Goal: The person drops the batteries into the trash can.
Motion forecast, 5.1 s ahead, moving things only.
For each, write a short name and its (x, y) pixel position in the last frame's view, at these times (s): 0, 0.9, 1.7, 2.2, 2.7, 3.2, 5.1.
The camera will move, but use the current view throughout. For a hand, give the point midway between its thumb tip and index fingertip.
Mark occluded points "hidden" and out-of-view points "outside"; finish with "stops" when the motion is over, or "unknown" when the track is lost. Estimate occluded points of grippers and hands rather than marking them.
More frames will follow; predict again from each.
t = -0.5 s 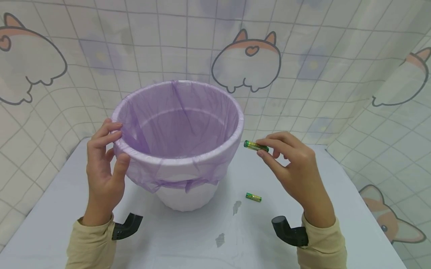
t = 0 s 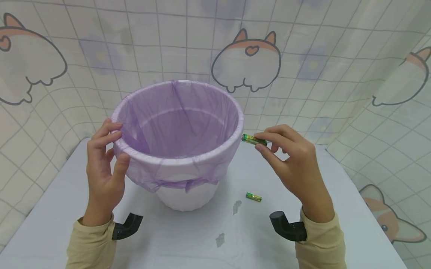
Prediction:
green and gold battery: (254, 140) (242, 131) (233, 130) hidden hidden hidden hidden
right hand: (254, 143) (243, 134) (234, 133) (239, 131) (248, 137) (252, 141) (260, 160)

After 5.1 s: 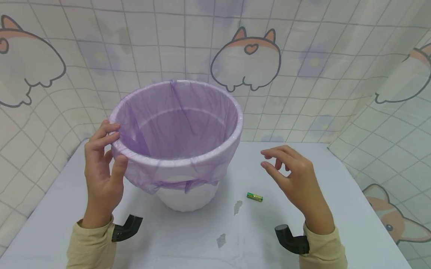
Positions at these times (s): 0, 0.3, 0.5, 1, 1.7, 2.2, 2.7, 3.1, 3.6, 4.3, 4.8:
right hand: (260, 160) (261, 162) (263, 165) (265, 170) (262, 173) (259, 174) (256, 175) (255, 176) (254, 178) (252, 184) (252, 191)

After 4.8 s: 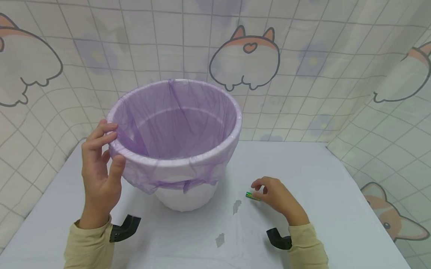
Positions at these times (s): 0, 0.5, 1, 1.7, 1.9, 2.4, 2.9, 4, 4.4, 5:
green and gold battery: (254, 197) (253, 196) (254, 196) (253, 194) (253, 192) (254, 188) (254, 185) (255, 181) (255, 179) (257, 178)
right hand: (250, 190) (251, 194) (252, 195) (252, 193) (252, 191) (251, 189) (252, 186) (252, 182) (253, 181) (255, 178)

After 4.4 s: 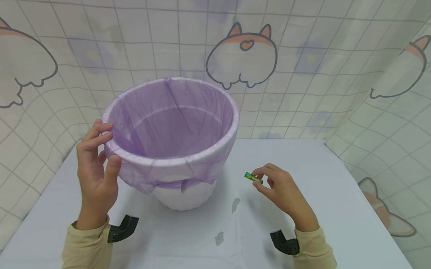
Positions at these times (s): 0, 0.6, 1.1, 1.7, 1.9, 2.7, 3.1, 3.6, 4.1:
green and gold battery: (253, 178) (255, 176) (256, 173) (258, 166) (258, 163) (258, 156) (257, 153) (254, 145) (248, 138)
right hand: (251, 179) (253, 177) (253, 173) (256, 167) (256, 165) (256, 158) (254, 155) (252, 148) (246, 140)

